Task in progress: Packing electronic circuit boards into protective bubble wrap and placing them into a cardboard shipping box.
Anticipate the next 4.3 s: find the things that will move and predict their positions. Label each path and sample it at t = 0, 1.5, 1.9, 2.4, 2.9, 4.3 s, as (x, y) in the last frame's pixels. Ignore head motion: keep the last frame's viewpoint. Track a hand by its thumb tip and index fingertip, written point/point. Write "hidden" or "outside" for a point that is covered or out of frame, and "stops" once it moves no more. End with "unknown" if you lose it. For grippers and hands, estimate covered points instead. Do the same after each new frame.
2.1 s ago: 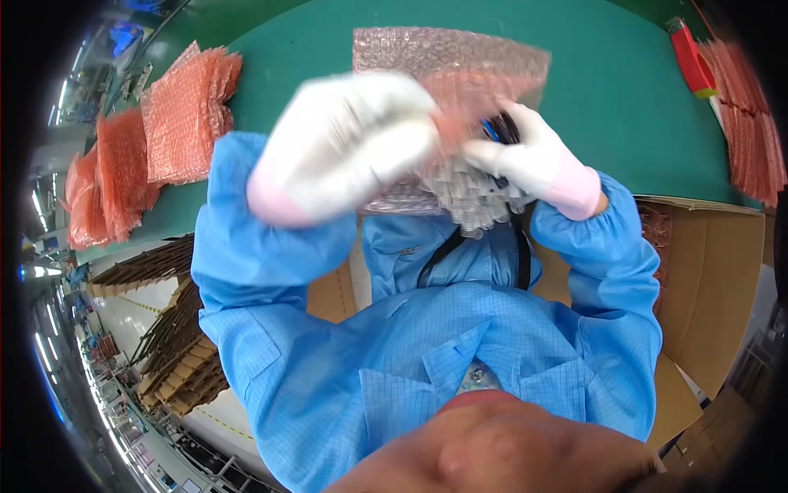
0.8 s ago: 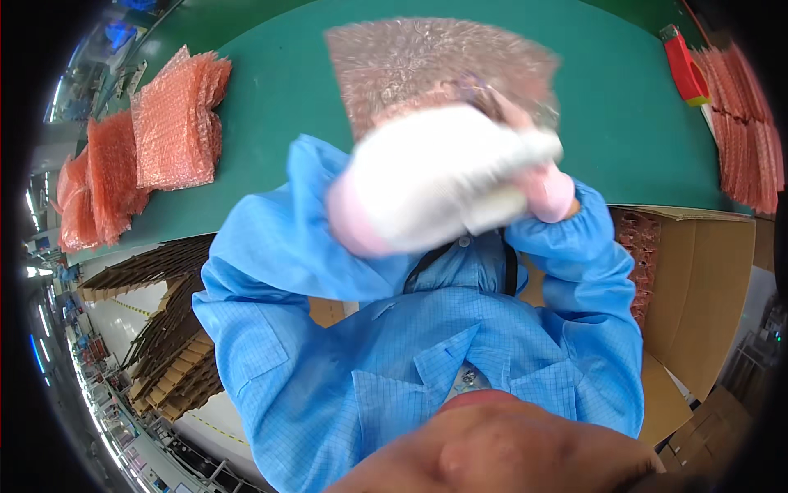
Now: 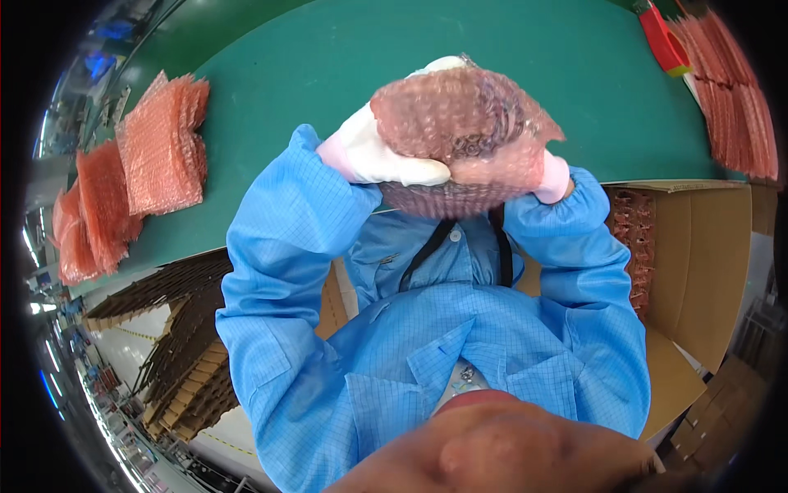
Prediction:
pink bubble wrap bag: (465, 138) (596, 218) hidden hidden hidden hidden
left hand: (446, 183)/(465, 76) outside/(541, 78) (468, 2)/(556, 78) (515, 121)/(531, 90) (432, 101)/(472, 59) (399, 260)/(450, 154)
right hand: (456, 165)/(448, 87) (589, 226)/(586, 216) (592, 215)/(596, 213) (591, 219)/(595, 222) (588, 211)/(586, 201) (531, 240)/(513, 215)

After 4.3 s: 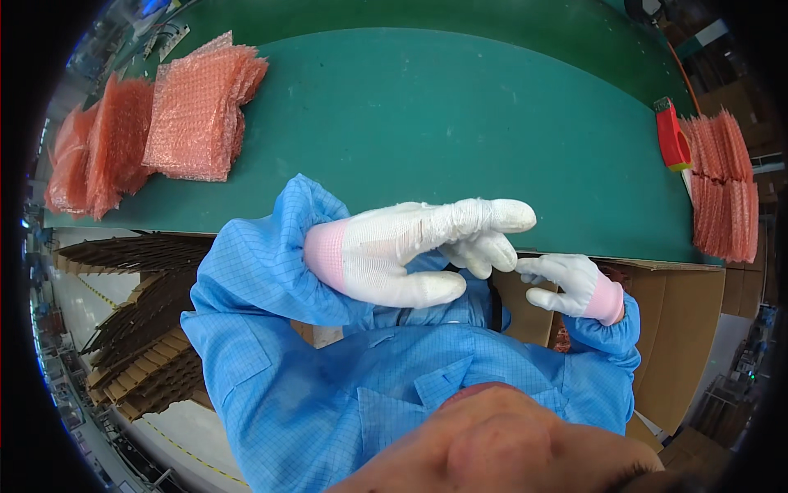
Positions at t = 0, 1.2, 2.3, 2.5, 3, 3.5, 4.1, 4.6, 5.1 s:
left hand: (455, 288)/(518, 210) (392, 107)/(411, 91) (376, 82)/(407, 100) (390, 85)/(409, 88) (387, 105)/(402, 110) (383, 100)/(386, 117) (388, 97)/(401, 85) (377, 70)/(396, 76) (285, 37)/(308, 49)
right hand: (535, 293)/(524, 269) (486, 80)/(478, 77) (485, 84)/(479, 80) (485, 85)/(479, 80) (485, 83)/(478, 78) stops

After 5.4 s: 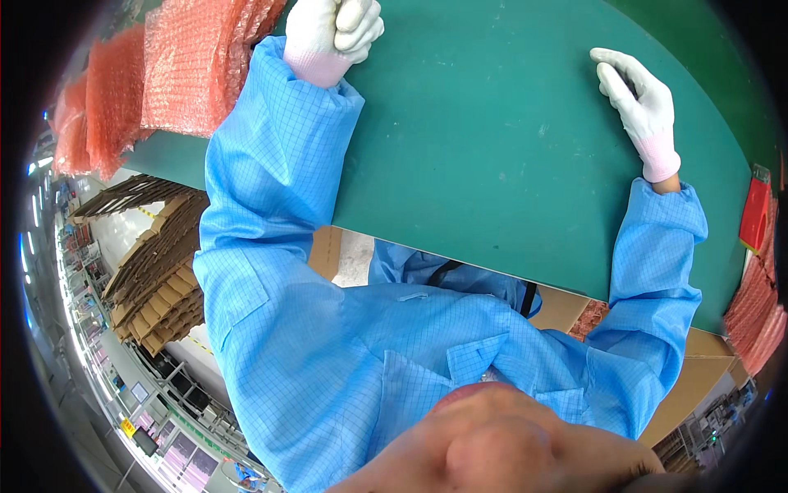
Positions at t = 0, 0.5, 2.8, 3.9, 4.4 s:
pink bubble wrap bag: (193, 64) (193, 64) outside (566, 87) (522, 19)
left hand: outside outside outside (568, 35)/(540, 1) (455, 10)/outside
right hand: (604, 69)/(595, 53) (597, 59)/(589, 45) (623, 55)/(611, 41) (679, 64)/(639, 38) (680, 64)/(645, 39)

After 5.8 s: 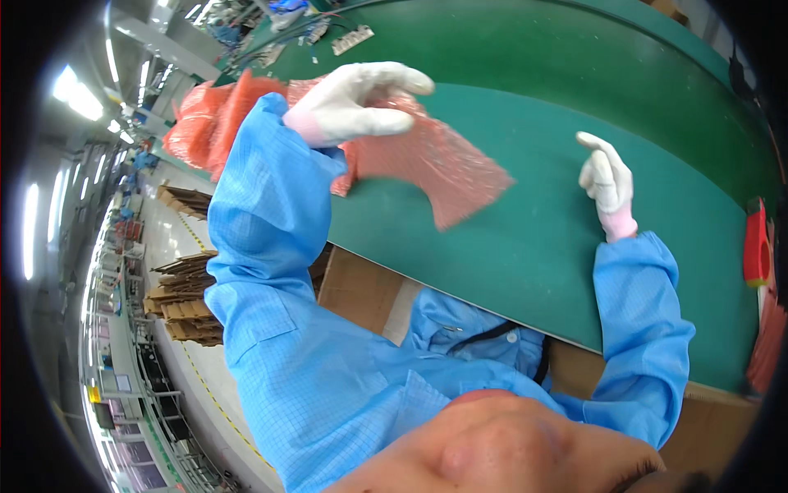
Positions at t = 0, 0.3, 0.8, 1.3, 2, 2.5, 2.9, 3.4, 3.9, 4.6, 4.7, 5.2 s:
pink bubble wrap bag: (431, 160) (489, 210) (494, 177) (311, 112) (369, 127) stops
circuit board with springs and wires: (352, 39) (352, 39) (352, 39) (352, 39) (352, 39) (352, 39) (352, 39) (360, 34) (361, 25) (372, 29) (375, 24) outside
left hand: (397, 118)/(413, 84) (499, 157)/(507, 130) (474, 155)/(465, 109) (275, 108)/(277, 96) (305, 74)/(293, 62) (316, 53)/(305, 46) (346, 58)/(337, 52) (367, 54)/(350, 45) (354, 36)/(361, 34) (357, 51)/(351, 51) (353, 43)/(349, 42) outside
right hand: (598, 151)/(580, 143) (571, 159)/(551, 164) (561, 168)/(548, 163) (569, 154)/(554, 149) (575, 158)/(559, 157) (584, 184)/(575, 188) (593, 172)/(585, 188) (596, 169)/(589, 190) (595, 172)/(587, 190) (593, 170)/(587, 192) (593, 170)/(587, 191) (564, 126)/(583, 95)

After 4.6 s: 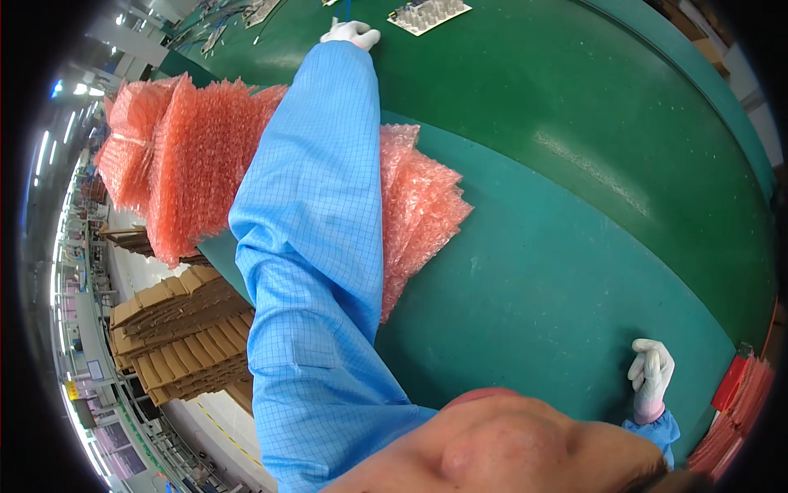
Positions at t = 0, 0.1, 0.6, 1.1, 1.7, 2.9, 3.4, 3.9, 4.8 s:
circuit board with springs and wires: (428, 15) (436, 9) (656, 44) outside outside (601, 455) (589, 485) (589, 492) (612, 439)
right hand: (654, 347)/(636, 348) (655, 348)/(636, 348) (663, 324)/(694, 283) (685, 387)/(685, 368) (679, 442)/(668, 421) (681, 390)/(697, 362) (589, 446)/(624, 426) (622, 432)/(632, 409) (623, 410)/(636, 389)

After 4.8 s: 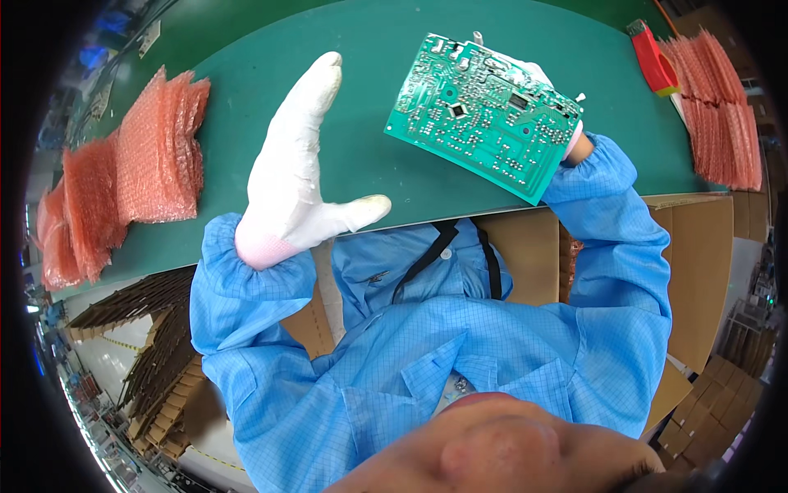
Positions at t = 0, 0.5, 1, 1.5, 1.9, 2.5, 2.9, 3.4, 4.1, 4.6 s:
pink bubble wrap bag: (154, 150) (154, 150) (154, 150) (154, 150) (154, 150) (154, 150) (154, 150) (154, 150) (160, 118) (372, 151)
circuit board with springs and wires: (484, 117) (477, 135) (434, 69) (356, 55) (427, 121) (425, 129) (433, 114) (446, 19) (542, 62) (457, 109)
left hand: (388, 207)/(329, 65) (424, 176)/(460, 39) (407, 145)/(392, 42) (287, 68)/(393, 54) (402, 178)/(391, 79) (367, 197)/(360, 56) (420, 198)/(396, 68) (443, 92)/outside (160, 121)/(152, 115) (362, 100)/(356, 91)
right hand: (480, 97)/(468, 71) (471, 117)/(453, 84) (454, 114)/(448, 86) (489, 86)/(467, 62) (471, 158)/(464, 119) (490, 117)/(495, 125) (494, 96)/(466, 50) (464, 24)/(441, 4) (598, 72)/(571, 47) (474, 128)/(496, 70)

